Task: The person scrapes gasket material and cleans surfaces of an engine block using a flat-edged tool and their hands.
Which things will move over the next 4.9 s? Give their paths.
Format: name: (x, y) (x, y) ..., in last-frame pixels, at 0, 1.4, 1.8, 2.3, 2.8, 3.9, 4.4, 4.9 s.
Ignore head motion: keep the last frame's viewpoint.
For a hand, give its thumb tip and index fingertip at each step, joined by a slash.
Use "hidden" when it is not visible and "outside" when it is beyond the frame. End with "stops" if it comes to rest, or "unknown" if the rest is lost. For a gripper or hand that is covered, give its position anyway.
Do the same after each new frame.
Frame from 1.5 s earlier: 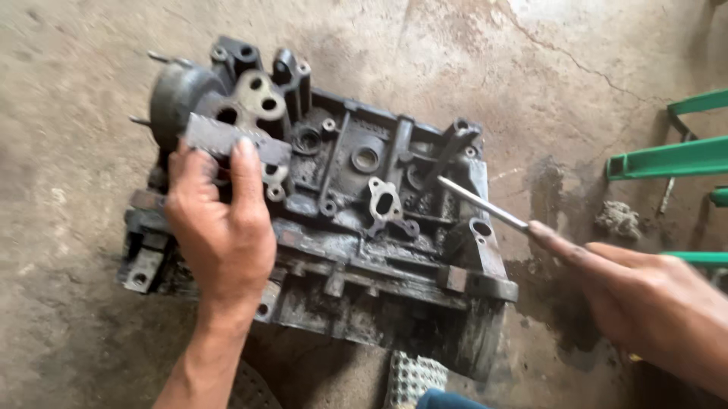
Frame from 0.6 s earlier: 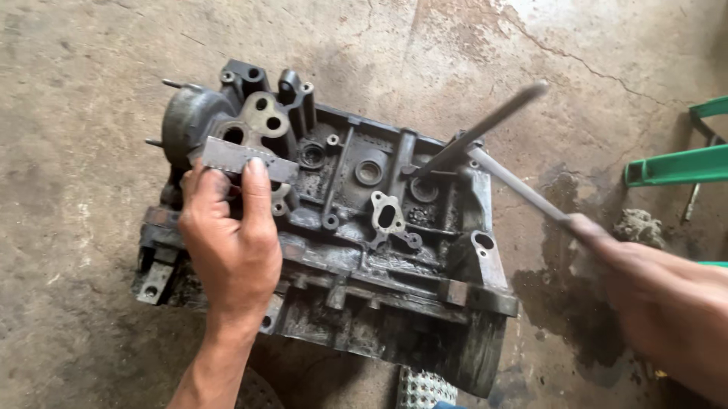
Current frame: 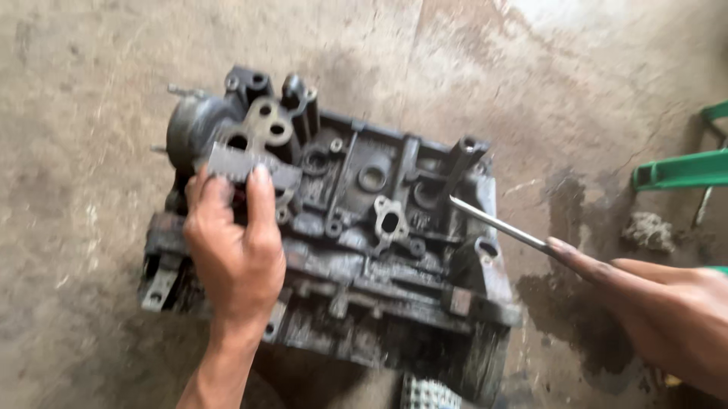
flat metal scraper blade: (254, 168) (271, 168) (351, 222) (433, 194) (463, 174) (464, 192) (458, 200) (438, 184)
metal T-handle socket wrench: (498, 224) (563, 169) (548, 257) (502, 226) (502, 226) (502, 226) (502, 226) hidden
left hand: (259, 170)/(263, 181) (278, 176)/(283, 189) (351, 234)/(348, 227) (436, 210)/(448, 195) (458, 190)/(457, 191) (453, 209)/(449, 214) (458, 211)/(450, 215) (433, 206)/(433, 208)
right hand: (593, 290)/(567, 251) (647, 281)/(624, 227) (564, 264)/(544, 271) (534, 244)/(528, 218) (474, 184)/(469, 161) (474, 198)/(474, 185) (486, 275)/(465, 279) (512, 281)/(512, 267)

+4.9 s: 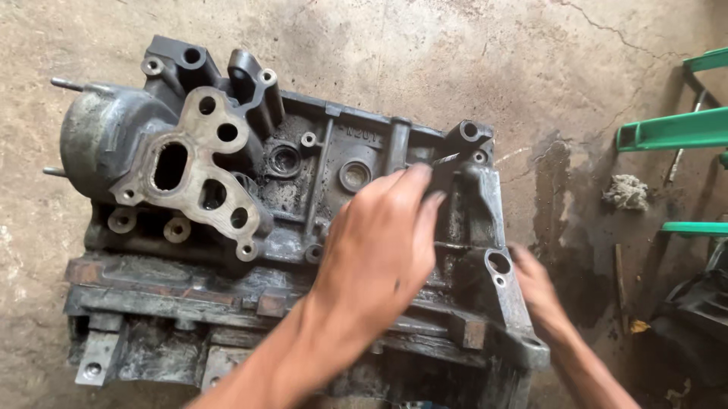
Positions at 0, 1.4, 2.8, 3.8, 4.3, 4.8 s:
flat metal scraper blade: (438, 176) (417, 178) (414, 177) (414, 181) (462, 177) (465, 179)
metal T-handle socket wrench: hidden (568, 207) (548, 231) (545, 222) (507, 193) hidden
left hand: (434, 204)/(432, 204) (415, 201)/(409, 172) (415, 199)/(407, 177) (417, 197)/(408, 172) (458, 193)/(449, 171) (454, 203)/(456, 199)
right hand: (502, 256)/(500, 240) (629, 286)/(604, 228) (614, 289)/(591, 241) (618, 293)/(595, 241) (490, 255)/(503, 226) (495, 204)/(493, 164)

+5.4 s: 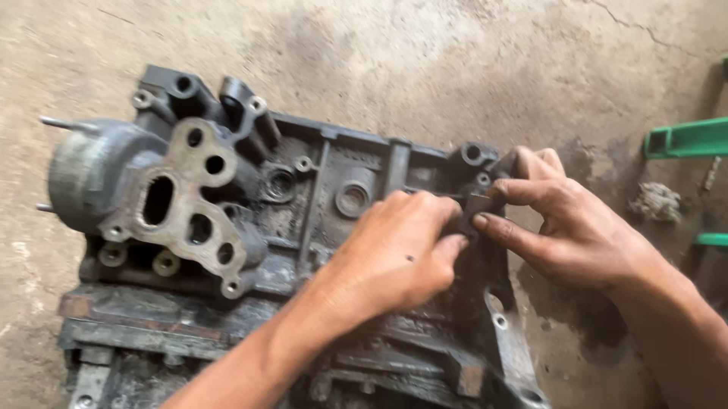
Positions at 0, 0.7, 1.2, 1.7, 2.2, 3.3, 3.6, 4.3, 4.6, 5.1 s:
flat metal scraper blade: (474, 211) (483, 201) (487, 191) (479, 174) (501, 219) (500, 273) (503, 214) (485, 304) (461, 313) (465, 296)
left hand: (461, 236)/(451, 239) (449, 215)/(458, 201) (350, 251)/(347, 208) (366, 255)/(354, 216) (368, 259)/(356, 220) (365, 253)/(353, 226) (366, 249)/(355, 226) (366, 260)/(357, 233) (362, 262)/(354, 233) (357, 265)/(351, 235)
right hand: (481, 225)/(476, 207) (501, 219)/(500, 199) (479, 202)/(487, 196) (476, 195)/(495, 202) (501, 223)/(491, 206) (507, 287)/(502, 267) (511, 244)/(515, 234) (494, 314)/(469, 303) (485, 327)/(462, 305) (482, 329)/(464, 316)

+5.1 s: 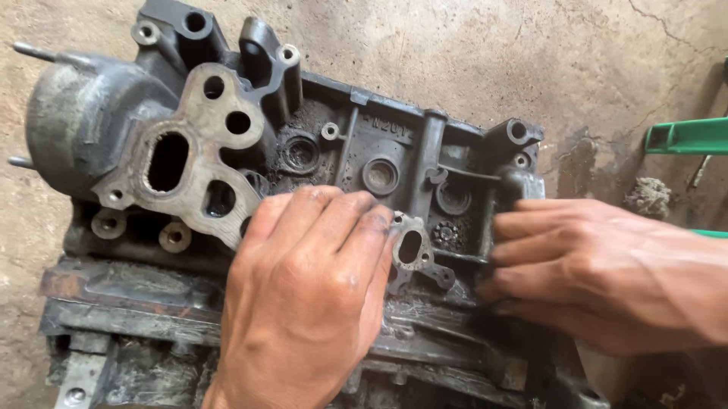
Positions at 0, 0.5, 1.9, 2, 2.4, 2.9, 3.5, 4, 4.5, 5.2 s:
flat metal scraper blade: (487, 281) (466, 292) (501, 300) (475, 302) (511, 307) (477, 302) (434, 287) (460, 298) (493, 303) (435, 328)
left hand: (388, 245)/(384, 211) (384, 262)/(384, 222) (479, 358)/(468, 352) (480, 367)/(458, 359) (501, 371)/(485, 365) (458, 358)/(440, 355) (431, 342)/(414, 339) (349, 275)/(352, 231) (349, 274)/(367, 212) (383, 354)/(386, 321)
right hand: (503, 315)/(484, 301) (490, 310)/(462, 292) (506, 358)/(496, 316) (510, 373)/(500, 336) (521, 377)/(514, 335) (505, 369)/(491, 338) (464, 352)/(453, 343) (487, 356)/(474, 335) (496, 363)/(476, 339) (509, 374)/(455, 346)

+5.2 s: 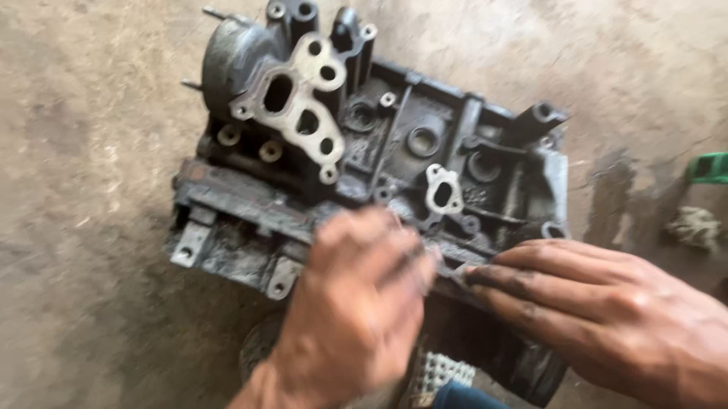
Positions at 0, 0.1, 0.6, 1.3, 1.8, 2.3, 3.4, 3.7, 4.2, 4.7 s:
flat metal scraper blade: (464, 276) (463, 278) (444, 284) (476, 210) (479, 196) (477, 195) (473, 154) (489, 185) (493, 188) (451, 189)
left hand: (419, 277)/(425, 248) (443, 315)/(448, 282) (443, 319)/(434, 290) (349, 176)/(329, 145) (348, 180)/(328, 147) (344, 181)/(327, 149) (342, 181)/(324, 148) (341, 177)/(323, 146) (382, 178)/(369, 153) (455, 220)/(436, 212)
right hand: (529, 322)/(481, 289) (530, 332)/(486, 296) (522, 322)/(478, 298) (459, 212)/(462, 203) (474, 212)/(468, 194) (483, 215)/(502, 212) (457, 180)/(455, 157) (482, 208)/(475, 202) (500, 219)/(502, 217) (468, 213)/(457, 207)

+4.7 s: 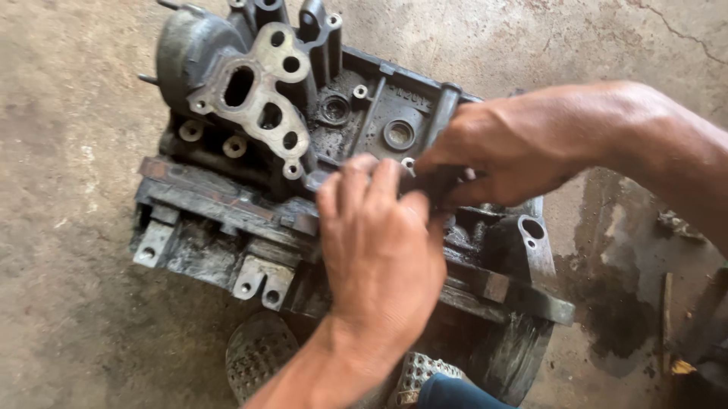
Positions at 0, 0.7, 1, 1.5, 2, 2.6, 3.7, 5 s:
flat metal scraper blade: (432, 183) (445, 185) (477, 136) (426, 130) (365, 158) (399, 113) (369, 134) (382, 131)
left hand: (433, 214)/(414, 205) (437, 218)/(423, 200) (415, 192)/(411, 170) (304, 127)/(269, 93) (313, 133)/(275, 98) (308, 136)/(276, 102) (300, 136)/(272, 104) (311, 136)/(280, 104)
right hand: (448, 207)/(439, 200) (463, 213)/(449, 196) (473, 178)/(458, 169) (422, 134)/(424, 129) (368, 135)/(382, 154) (412, 130)/(411, 119) (406, 156)/(392, 152) (383, 120)/(405, 142)

